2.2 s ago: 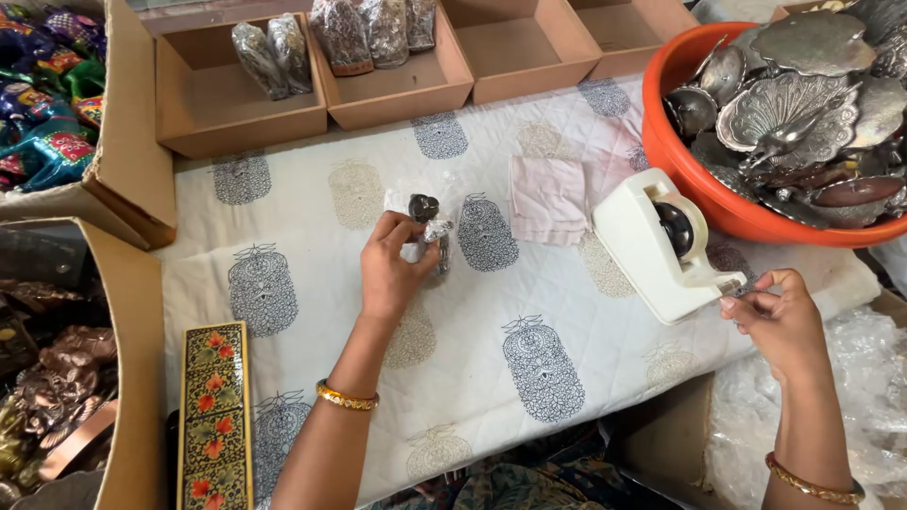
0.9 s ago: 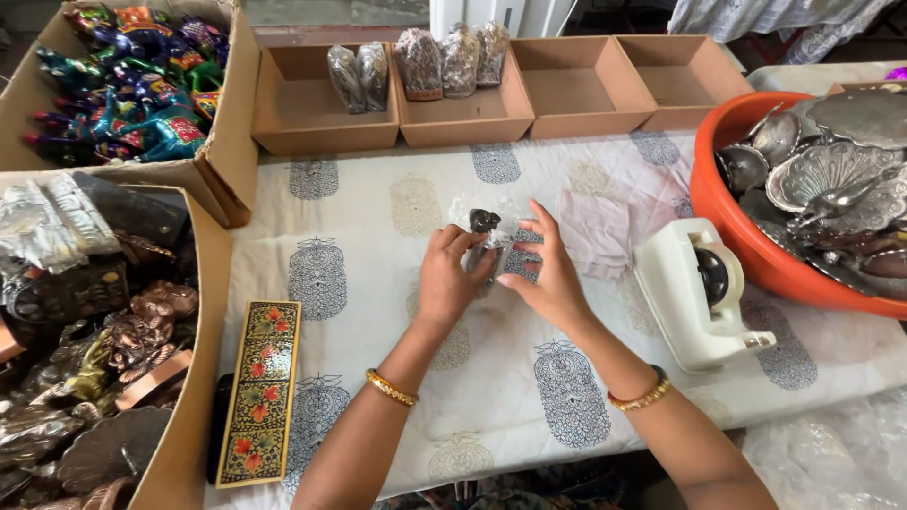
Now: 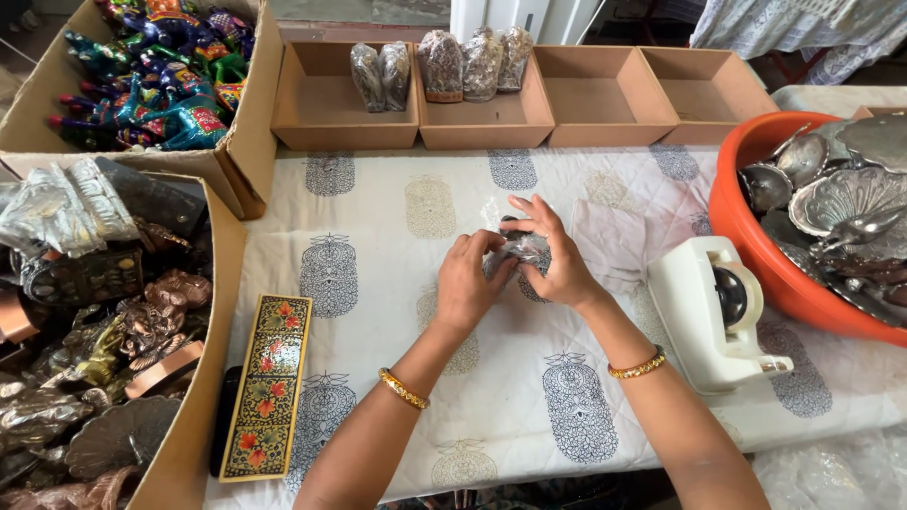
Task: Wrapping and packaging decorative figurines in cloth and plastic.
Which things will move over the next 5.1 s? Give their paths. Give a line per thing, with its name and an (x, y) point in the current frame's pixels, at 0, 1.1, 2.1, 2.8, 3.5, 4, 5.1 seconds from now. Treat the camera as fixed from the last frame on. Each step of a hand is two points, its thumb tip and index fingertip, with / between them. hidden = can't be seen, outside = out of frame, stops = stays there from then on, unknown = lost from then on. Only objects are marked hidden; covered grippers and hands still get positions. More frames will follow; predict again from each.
dark metal figurine in clear plastic wrap: (516, 251) (511, 253) (503, 261) (500, 257) (497, 260) (497, 260) (491, 243)
left hand: (512, 261)/(501, 243) (507, 261)/(499, 240) (505, 232)/(504, 211) (484, 241)/(490, 236) (495, 242)/(486, 219) (496, 244)/(487, 222) (508, 262)/(486, 224)
right hand: (519, 264)/(534, 195) (511, 264)/(519, 211) (503, 270)/(516, 211) (504, 270)/(519, 207) (503, 272)/(515, 214) (504, 281)/(494, 237) (526, 261)/(534, 213)

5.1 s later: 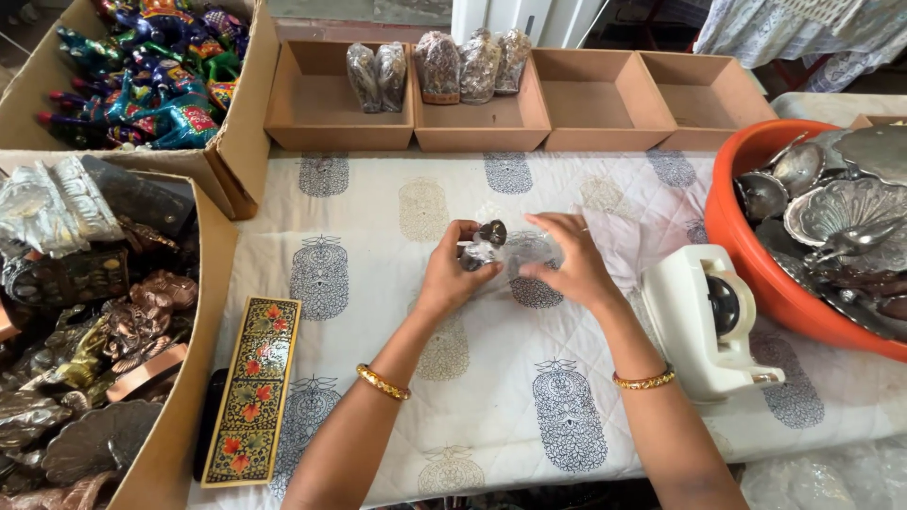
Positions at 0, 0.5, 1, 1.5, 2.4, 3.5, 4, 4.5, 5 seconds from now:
dark metal figurine in clear plastic wrap: (485, 248) (493, 266) (493, 282) (498, 274) (504, 289) (506, 294) (510, 297) (512, 300) (511, 291)
left hand: (502, 267)/(480, 229) (489, 289)/(498, 243) (490, 304)/(505, 260) (512, 296)/(497, 247) (489, 259)/(483, 242) (516, 305)/(513, 237) (517, 312)/(527, 236) (516, 302)/(525, 246) (517, 294)/(506, 239)
right hand: (519, 267)/(527, 219) (525, 266)/(521, 267) (511, 270)/(524, 268) (511, 265)/(523, 261) (508, 270)/(520, 268) (511, 272)/(512, 269) (515, 284)/(511, 279) (514, 255)/(509, 255) (510, 264)/(510, 249)

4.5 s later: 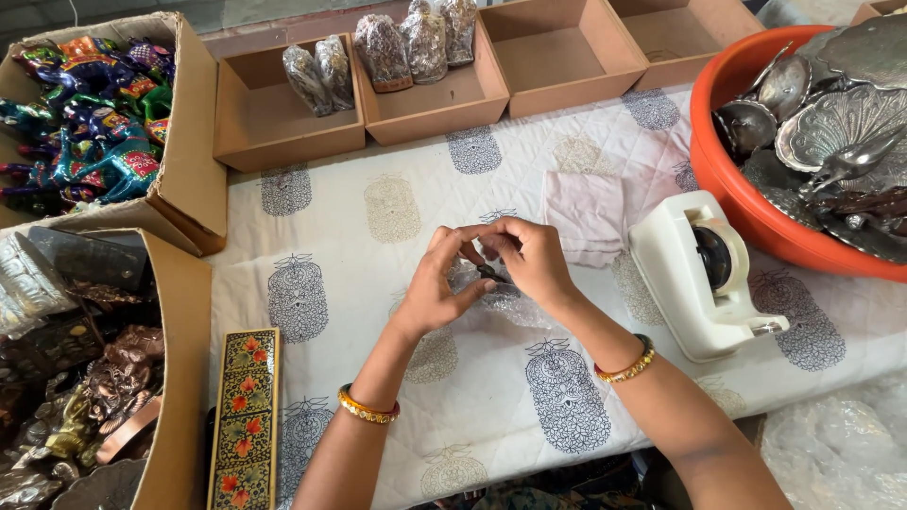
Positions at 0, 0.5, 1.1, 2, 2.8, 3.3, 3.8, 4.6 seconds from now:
left hand: (493, 289)/(490, 229) (494, 279)/(470, 225) (496, 279)/(489, 237) (494, 277)/(495, 246) (489, 274)/(488, 238) (488, 266)/(478, 262) (485, 265)/(473, 265) (476, 264)/(466, 267)
right hand: (488, 237)/(483, 237) (480, 250)/(476, 234) (517, 314)/(500, 250) (497, 258)/(500, 254) (488, 254)/(497, 250) (497, 253)/(498, 232) (514, 259)/(511, 253) (497, 269)/(499, 262)

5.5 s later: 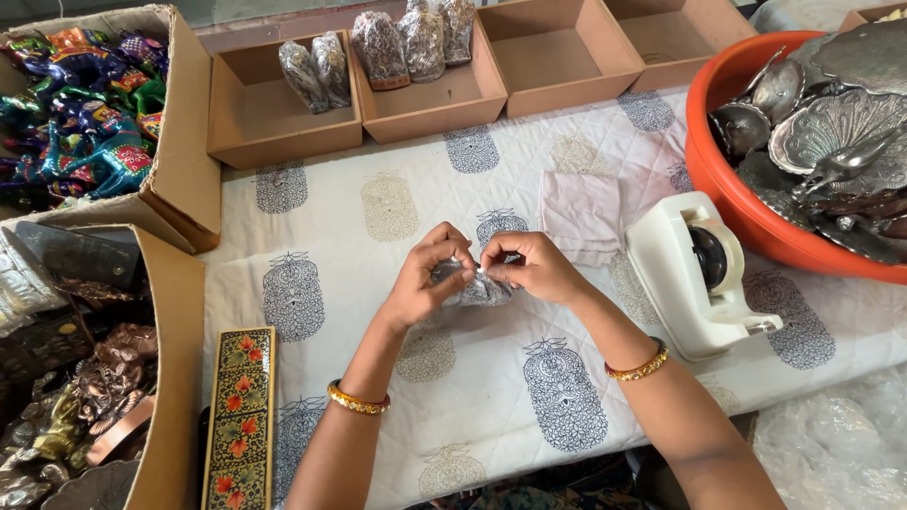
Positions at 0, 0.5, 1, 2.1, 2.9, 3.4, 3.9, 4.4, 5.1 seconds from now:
dark metal figurine in clear plastic wrap: (475, 286) (475, 287) (475, 286) (473, 277) (471, 276) (465, 278) (471, 266) (475, 269) (480, 275)
left hand: (474, 278)/(467, 272) (483, 285)/(470, 275) (476, 272)/(470, 265) (474, 284)/(470, 257) (467, 280)/(458, 260) (459, 266)/(451, 256) (468, 280)/(454, 226) (471, 273)/(460, 261) (476, 270)/(475, 258)
right hand: (485, 276)/(488, 273) (486, 270)/(487, 270) (474, 278)/(480, 272) (483, 258)/(482, 254) (474, 295)/(476, 266) (469, 295)/(476, 273) (485, 271)/(487, 252) stops

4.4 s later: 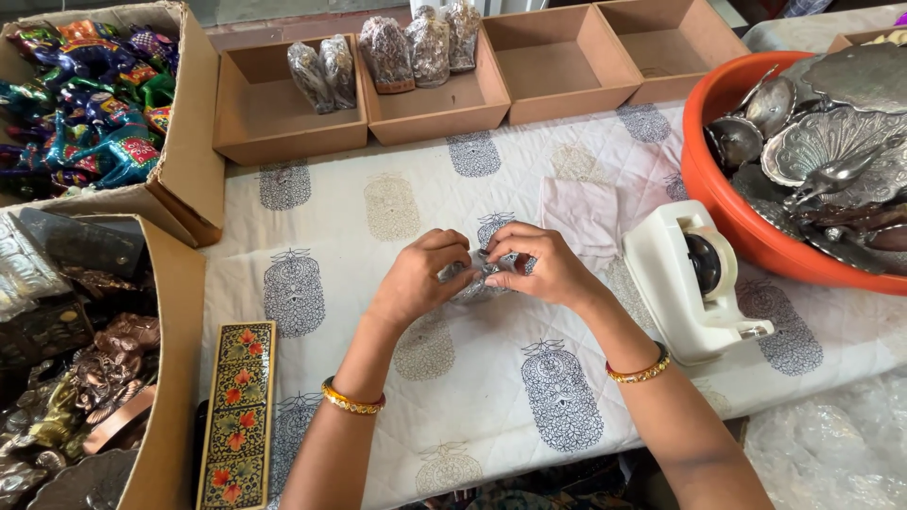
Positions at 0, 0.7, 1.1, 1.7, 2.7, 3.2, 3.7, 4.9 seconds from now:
strip of clear tape: hidden hidden hidden hidden (761, 319) (802, 333) (595, 303) hidden
left hand: (476, 276)/(466, 263) (481, 273)/(481, 261) (477, 268)/(474, 257) (488, 273)/(485, 263) (486, 272)/(483, 262) (486, 270)/(483, 261) (473, 272)/(471, 260) (479, 277)/(480, 234)
right hand: (489, 281)/(492, 264) (493, 280)/(493, 262) (491, 277)/(496, 259) (660, 286)/(666, 267) (778, 317)/(774, 317) (766, 349)/(804, 326) (591, 327)/(589, 289) (491, 254)/(490, 250)

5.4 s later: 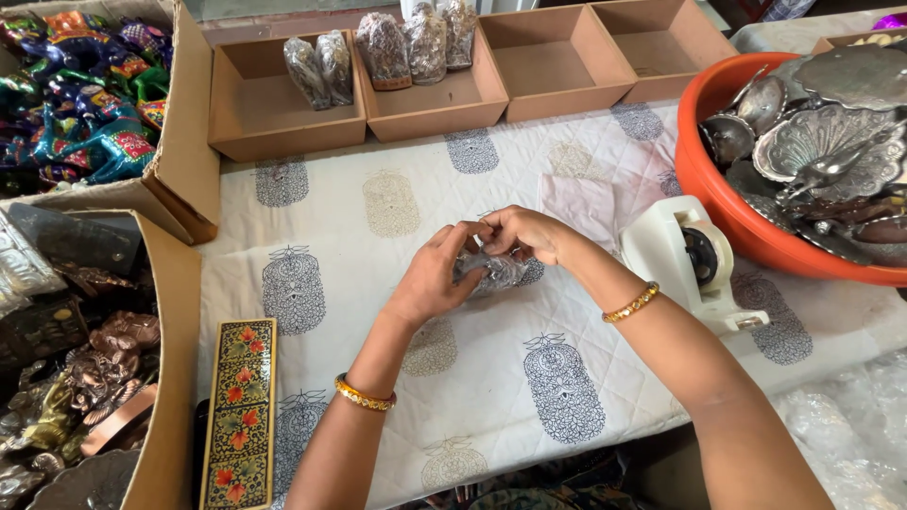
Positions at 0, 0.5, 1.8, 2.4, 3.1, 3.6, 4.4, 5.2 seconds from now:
dark metal figurine in clear plastic wrap: (492, 271) (488, 270) (473, 273) (488, 236) (485, 227) (497, 242) (485, 252) (490, 243)
left hand: (482, 275)/(483, 234) (482, 274)/(481, 231) (455, 255)/(462, 235) (438, 237)/(456, 234) (451, 248)/(444, 224) (459, 244)/(457, 222) (450, 250)/(448, 240) (454, 248)/(449, 245)
right hand: (490, 252)/(490, 242) (485, 241)/(489, 244) (479, 282)/(480, 232) (507, 224)/(483, 207) (484, 243)/(489, 210) (495, 234)/(491, 217) (482, 245)/(474, 231) (489, 230)/(489, 219)

